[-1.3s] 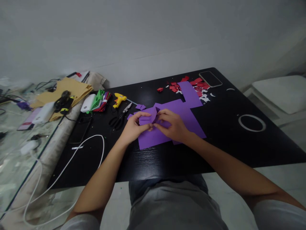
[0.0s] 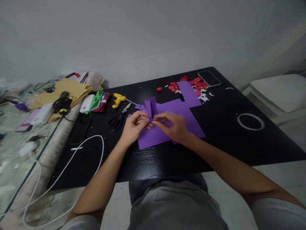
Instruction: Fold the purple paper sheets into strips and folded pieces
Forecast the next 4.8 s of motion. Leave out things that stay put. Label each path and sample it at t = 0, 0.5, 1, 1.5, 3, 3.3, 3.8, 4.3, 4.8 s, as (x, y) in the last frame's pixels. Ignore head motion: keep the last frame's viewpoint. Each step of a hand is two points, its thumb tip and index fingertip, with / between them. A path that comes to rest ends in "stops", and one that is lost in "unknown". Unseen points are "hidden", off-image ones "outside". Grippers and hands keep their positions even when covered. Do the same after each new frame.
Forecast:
folded purple paper piece: (151, 109) (153, 111) (155, 113) (148, 113) (159, 127) (158, 127) (157, 127) (154, 125) (153, 124)
left hand: (152, 119)/(148, 118) (151, 120)/(149, 120) (152, 121)/(146, 126) (148, 121)/(147, 124) (151, 122)/(152, 123) (150, 122)/(152, 122) (151, 122)/(152, 123) (151, 122)/(151, 124) (153, 122)/(151, 121)

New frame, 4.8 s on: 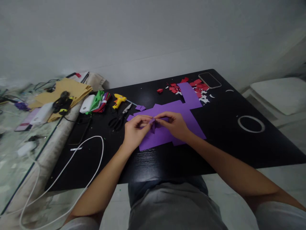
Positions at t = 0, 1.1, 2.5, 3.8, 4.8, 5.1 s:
folded purple paper piece: (153, 125) (157, 128) (162, 139) (162, 139) (163, 143) (164, 144)
left hand: (154, 123)/(152, 122) (153, 125)/(152, 124) (152, 135)/(155, 132) (154, 133)/(155, 133) (153, 138)/(156, 138) (154, 138)/(155, 139)
right hand: (155, 120)/(153, 119) (156, 120)/(155, 123) (160, 131)/(158, 129) (158, 131)/(157, 130) (160, 135)/(159, 135) (160, 136)/(158, 135)

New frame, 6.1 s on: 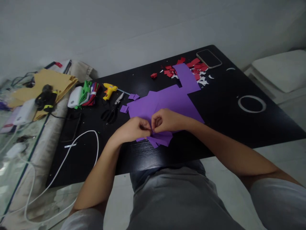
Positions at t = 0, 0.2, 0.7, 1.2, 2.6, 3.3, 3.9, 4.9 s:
folded purple paper piece: (160, 139) (160, 139) (154, 133) (149, 134) (143, 134) stops
light blue paper wallet with orange strap: hidden hidden (72, 126) (72, 126) (66, 119) (140, 105) (145, 106) (155, 107)
left hand: (148, 134)/(150, 136) (150, 135)/(150, 137) (148, 128)/(147, 129) (150, 126)/(148, 127) (77, 124)/(71, 119) (134, 101)/(135, 98) (143, 104)/(150, 110) (144, 111)/(141, 107)
right hand: (156, 131)/(154, 131) (155, 133)/(153, 131) (151, 125)/(148, 122) (147, 122)/(149, 120) (149, 111)/(152, 115) (150, 102)/(148, 106) (148, 103)/(149, 100) (153, 99)/(156, 97)

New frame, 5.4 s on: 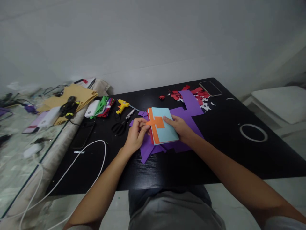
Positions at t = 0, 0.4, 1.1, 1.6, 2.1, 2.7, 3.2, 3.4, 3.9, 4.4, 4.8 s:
light blue paper wallet with orange strap: (163, 126) (163, 126) (163, 125) (160, 125) (160, 124) (164, 117) (158, 117) (156, 116) stops
left hand: (149, 125)/(146, 123) (147, 124)/(145, 123) (146, 124)/(144, 121) (149, 123)/(146, 121) (148, 122)/(144, 122) (140, 117)/(142, 118) (136, 115)/(136, 114) (131, 113)/(134, 114) (140, 118)/(137, 116) (128, 113)/(132, 122) (128, 113)/(132, 123)
right hand: (161, 117)/(161, 119) (161, 116)/(161, 118) (162, 114)/(161, 118) (166, 109)/(154, 118) (164, 119)/(158, 113) (183, 104)/(174, 106) (174, 111)/(169, 111) (170, 117)/(168, 114) (168, 114)/(167, 112) stops

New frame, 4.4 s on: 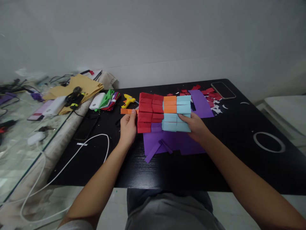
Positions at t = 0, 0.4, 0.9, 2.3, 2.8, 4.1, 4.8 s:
left hand: (135, 108)/(138, 118) (135, 109)/(138, 119) (142, 113)/(140, 112) (139, 118)/(146, 111) (135, 114)/(146, 111) (136, 110)/(142, 108) (151, 119)/(154, 112)
right hand: (176, 114)/(175, 110) (176, 114)/(176, 110) (177, 113)/(176, 107) (182, 113)/(177, 108) (184, 114)/(178, 109) (178, 115)/(173, 109) (174, 116)/(171, 113)

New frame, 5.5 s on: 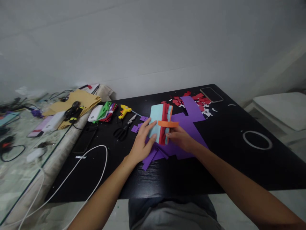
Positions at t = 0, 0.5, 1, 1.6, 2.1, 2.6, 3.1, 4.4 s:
light blue paper wallet with orange strap: (161, 123) (159, 130) (162, 128) (162, 128) (162, 126) (164, 125) (164, 126) (160, 129)
left hand: (155, 135)/(156, 122) (152, 133)/(159, 127) (154, 132)/(146, 126) (153, 130)/(146, 134) (152, 130)/(148, 132) (147, 131)/(148, 131) (150, 132)/(149, 133) (154, 137)/(145, 127)
right hand: (165, 135)/(158, 124) (158, 134)/(165, 113) (158, 134)/(167, 110) (158, 135)/(167, 109) (159, 133)/(169, 109) (160, 135)/(173, 116) (160, 136)/(174, 116) (160, 138)/(172, 124)

